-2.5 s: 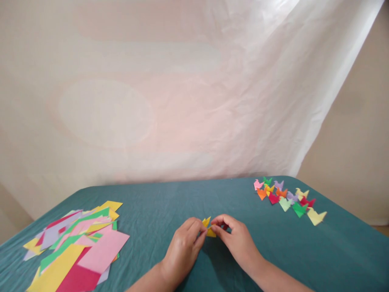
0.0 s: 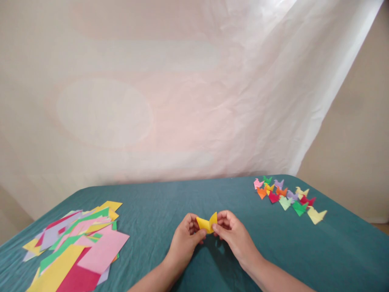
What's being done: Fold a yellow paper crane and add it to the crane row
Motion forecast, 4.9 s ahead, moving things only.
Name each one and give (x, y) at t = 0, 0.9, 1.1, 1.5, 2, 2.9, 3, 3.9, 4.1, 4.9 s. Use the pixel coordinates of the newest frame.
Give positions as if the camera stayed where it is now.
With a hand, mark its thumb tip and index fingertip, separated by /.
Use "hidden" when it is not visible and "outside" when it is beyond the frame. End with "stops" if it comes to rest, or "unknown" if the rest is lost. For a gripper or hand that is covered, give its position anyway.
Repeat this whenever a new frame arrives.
partly folded yellow paper crane: (207, 225) (207, 229) (206, 229) (208, 232) (207, 234) (210, 234) (209, 233) (207, 232) (209, 233) (205, 232)
left hand: (208, 231)/(203, 224) (200, 226)/(204, 228) (201, 226)/(203, 228) (204, 229)/(205, 229) (204, 234)/(205, 228) (204, 235)/(206, 229) (204, 234)/(205, 228) (201, 229)/(205, 227) (204, 234)/(209, 229) (205, 237)/(207, 230)
right hand: (214, 223)/(216, 221) (216, 228)/(213, 221) (216, 228)/(213, 226) (213, 227)/(213, 225) (213, 234)/(210, 229) unknown

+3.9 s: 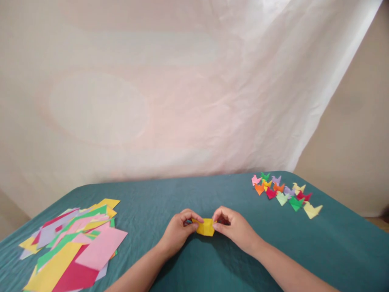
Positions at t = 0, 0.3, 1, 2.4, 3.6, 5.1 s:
left hand: (199, 225)/(203, 224) (202, 230)/(207, 226) (203, 233)/(205, 226) (204, 238)/(205, 229) (203, 233)/(205, 226) (205, 233)/(208, 236)
right hand: (215, 226)/(215, 224) (214, 226)/(212, 226) (212, 230)/(208, 227) (212, 233)/(207, 228) (213, 229)/(206, 228) (215, 227)/(214, 231)

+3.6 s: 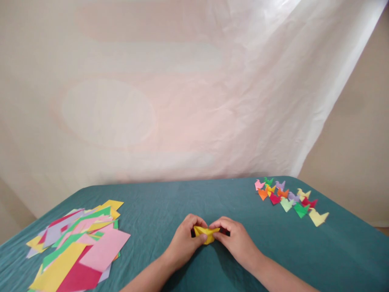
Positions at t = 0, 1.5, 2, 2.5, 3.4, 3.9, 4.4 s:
partly folded yellow paper crane: (207, 234) (211, 235) (212, 238) (208, 232) (208, 239) (213, 225) (212, 236)
left hand: (206, 237)/(207, 230) (208, 237)/(211, 240) (206, 235)/(212, 234) (200, 232)/(206, 224) (203, 234)/(210, 239) (209, 234)/(210, 225) (211, 231)/(213, 230)
right hand: (216, 234)/(209, 232) (217, 232)/(217, 235) (217, 228)/(217, 232) (215, 232)/(214, 231) (213, 237)/(211, 244) (219, 226)/(217, 230) (214, 230)/(211, 232)

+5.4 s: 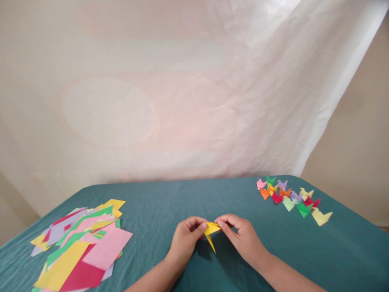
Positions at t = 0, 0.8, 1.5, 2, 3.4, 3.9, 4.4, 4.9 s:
partly folded yellow paper crane: (210, 231) (209, 236) (206, 228) (212, 225) (214, 244) (214, 236) (215, 237) (217, 233)
left hand: (209, 224)/(210, 226) (208, 227)/(210, 232) (204, 218)/(203, 225) (214, 228)/(211, 231) (213, 232)/(214, 240) (217, 237)/(214, 234) (216, 235)/(214, 244) (215, 242)/(216, 247)
right hand: (220, 223)/(216, 227) (216, 232)/(215, 237) (218, 222)/(217, 229) (216, 227)/(215, 232) (215, 233)/(216, 241) (215, 231)/(216, 234) (215, 229)/(215, 235) (219, 222)/(221, 231)

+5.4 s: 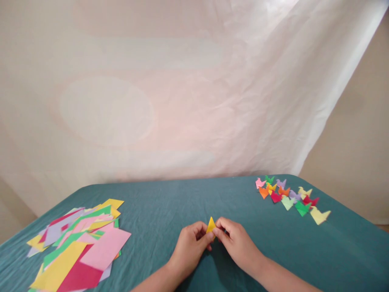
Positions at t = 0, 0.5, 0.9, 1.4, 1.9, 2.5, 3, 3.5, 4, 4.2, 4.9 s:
partly folded yellow paper crane: (211, 227) (212, 221) (209, 223) (211, 229) (211, 235) (213, 236) (209, 226) (209, 225) (208, 226) (208, 225) (210, 230)
left hand: (214, 232)/(212, 240) (210, 230)/(207, 228) (210, 226)/(210, 230) (211, 229)/(212, 235) (211, 229)/(212, 238) (214, 237)/(211, 246) (211, 229)/(211, 234) stops
right hand: (215, 229)/(220, 239) (215, 225)/(219, 233) (215, 225)/(214, 234) (213, 230)/(215, 238) (212, 233)/(212, 235) (213, 229)/(214, 236) (213, 227)/(217, 236) (215, 228)/(216, 231) (214, 231)/(213, 232) (214, 229)/(211, 231) (214, 227)/(214, 233)

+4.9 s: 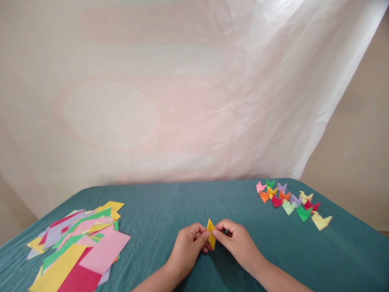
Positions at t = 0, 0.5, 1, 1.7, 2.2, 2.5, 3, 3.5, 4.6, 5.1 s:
partly folded yellow paper crane: (210, 234) (211, 234) (210, 232) (210, 230) (211, 230) (211, 230) (211, 227) (210, 230) (212, 225) (216, 228)
left hand: (211, 231)/(210, 239) (211, 233)/(212, 240) (208, 230)/(207, 236) (212, 231)/(213, 237) (213, 232)/(213, 240) (213, 232)/(212, 239) (211, 227)/(211, 235) (210, 226)/(210, 236) (215, 234)/(214, 238) (218, 241)/(217, 250)
right hand: (214, 231)/(215, 237) (213, 233)/(216, 239) (214, 232)/(218, 238) (215, 231)/(214, 227) (215, 230)/(215, 226) (215, 232)/(213, 225) (216, 232)/(214, 232) (217, 228)/(212, 227) (214, 227)/(215, 237) (213, 229)/(216, 237)

